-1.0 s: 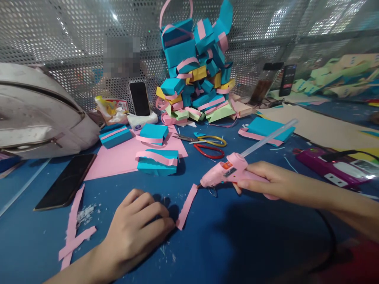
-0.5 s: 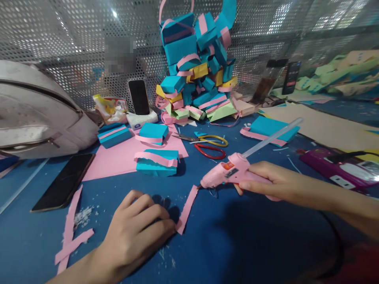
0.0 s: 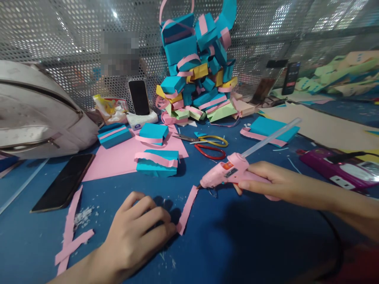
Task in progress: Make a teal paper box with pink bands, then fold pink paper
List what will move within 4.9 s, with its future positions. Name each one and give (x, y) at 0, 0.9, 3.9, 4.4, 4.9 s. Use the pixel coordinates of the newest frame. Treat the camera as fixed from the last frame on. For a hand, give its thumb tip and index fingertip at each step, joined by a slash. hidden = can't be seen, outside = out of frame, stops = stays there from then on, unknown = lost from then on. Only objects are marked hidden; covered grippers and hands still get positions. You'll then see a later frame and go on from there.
pink hot glue gun: (231, 170) (242, 155) (273, 150) stops
short pink paper strip: (187, 209) (185, 210) (180, 220) (178, 215) (179, 214)
left hand: (173, 224)/(178, 228) (168, 226)/(175, 232) (164, 231)/(166, 237) (161, 224)/(164, 233) (162, 226)/(166, 235)
right hand: (233, 181)/(241, 195) (245, 163)/(242, 174) unknown

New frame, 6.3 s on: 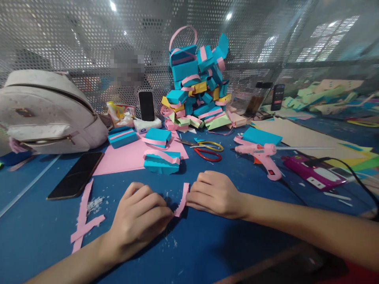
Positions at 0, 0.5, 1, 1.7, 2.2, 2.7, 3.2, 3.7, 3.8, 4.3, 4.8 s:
short pink paper strip: (184, 200) (182, 202) (184, 201) (185, 157) (168, 147) (166, 169) (166, 166) (166, 168) (166, 168) (167, 164) (168, 165)
teal paper box with pink handle: (162, 162) (162, 162) (162, 162) (164, 161) (142, 151) (152, 161) (154, 160) (155, 163) stops
left hand: (169, 208)/(172, 214) (169, 210)/(173, 216) (168, 208)/(171, 212) (162, 153)/(164, 149) (137, 153)/(145, 150) (145, 166)/(154, 164) (145, 167)/(154, 166) (146, 170)/(155, 166) (145, 170)/(153, 167) stops
right hand: (187, 203)/(187, 198) (188, 201)/(188, 199) (190, 197)/(189, 198) (189, 162)/(191, 162) (170, 148)/(168, 149) (166, 173)/(172, 173) (167, 167)/(172, 167) (166, 169)/(172, 167) (166, 169)/(173, 168) (168, 163)/(174, 162) (170, 164)/(176, 163)

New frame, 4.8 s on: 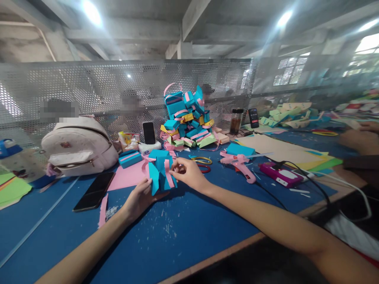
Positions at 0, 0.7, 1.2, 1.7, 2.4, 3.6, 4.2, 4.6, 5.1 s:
short pink paper strip: (168, 174) (169, 173) (169, 172) (166, 171) (168, 176) (164, 179) (164, 181) (164, 183) (164, 185)
left hand: (152, 179)/(156, 177) (153, 179)/(158, 175) (152, 177)/(158, 175) (151, 176)/(157, 174) (153, 177)/(159, 174) (153, 178)/(153, 175) (158, 186)/(157, 183) stops
right hand: (169, 172)/(174, 172) (171, 173)/(175, 171) (170, 169)/(169, 171) (167, 180)/(164, 167) (166, 180)/(166, 159) (168, 176)/(168, 168) (165, 187)/(164, 181) (167, 186)/(167, 183) (173, 181)/(170, 177)

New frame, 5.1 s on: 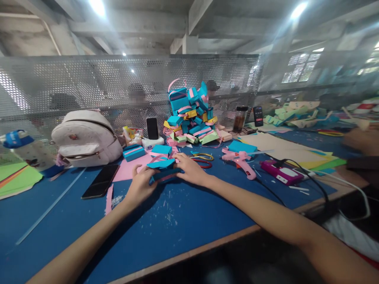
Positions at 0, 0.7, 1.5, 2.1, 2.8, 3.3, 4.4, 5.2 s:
short pink paper strip: (166, 177) (165, 178) (165, 180) (165, 177) (165, 173) (156, 166) (161, 165) (160, 165)
left hand: (161, 178)/(159, 172) (160, 178)/(158, 172) (160, 179)/(159, 174) (162, 178)/(160, 174) (157, 173)/(157, 164) (165, 177)/(148, 154) (165, 180)/(161, 164) (165, 180)/(156, 158)
right hand: (174, 174)/(172, 170) (175, 174)/(173, 170) (175, 175)/(173, 174) (168, 177)/(170, 174) (173, 169)/(173, 168) (165, 175)/(163, 165) (168, 172)/(163, 157) (167, 177)/(165, 152)

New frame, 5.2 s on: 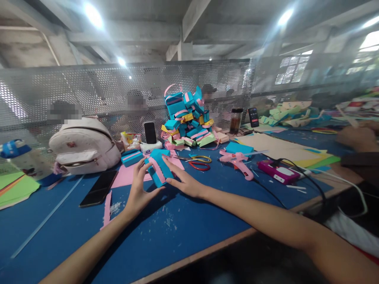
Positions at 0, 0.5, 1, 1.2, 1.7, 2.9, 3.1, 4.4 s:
teal paper box with pink handle: (159, 170) (159, 170) (160, 170) (159, 170) (154, 161) (157, 165) (157, 164) (164, 172)
left hand: (164, 184)/(154, 163) (164, 184)/(157, 166) (165, 186)/(156, 163) (164, 185)/(157, 164) (152, 179)/(162, 174) (156, 182)/(160, 176) (157, 182)/(158, 173) (165, 189)/(158, 167)
right hand: (166, 181)/(162, 157) (165, 183)/(158, 162) (166, 179)/(158, 163) (166, 179)/(159, 163) (174, 172)/(168, 154) (172, 172)/(170, 176) (172, 173)/(170, 177) (174, 169)/(171, 152)

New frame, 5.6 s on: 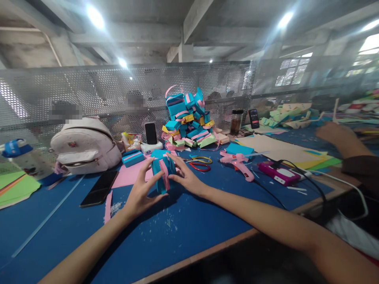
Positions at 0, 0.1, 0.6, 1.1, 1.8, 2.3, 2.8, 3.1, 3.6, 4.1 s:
short pink paper strip: (165, 174) (166, 174) (167, 175) (166, 174) (163, 173) (164, 174) (162, 173) (161, 176) (166, 184) hidden
left hand: (165, 190)/(166, 172) (165, 190)/(167, 172) (166, 192)/(168, 173) (166, 191)/(164, 168) (165, 190)/(161, 168) (167, 191)/(165, 173) (167, 191)/(160, 165) (155, 174)/(149, 160) (159, 176)/(159, 173) (155, 174)/(156, 170)
right hand: (169, 176)/(166, 154) (169, 173)/(166, 154) (171, 172)/(171, 151) (169, 174)/(167, 156) (170, 172)/(168, 171) (172, 170)/(175, 151) (166, 176)/(163, 168) (166, 179)/(164, 166) (167, 183)/(166, 168) (167, 175)/(168, 163)

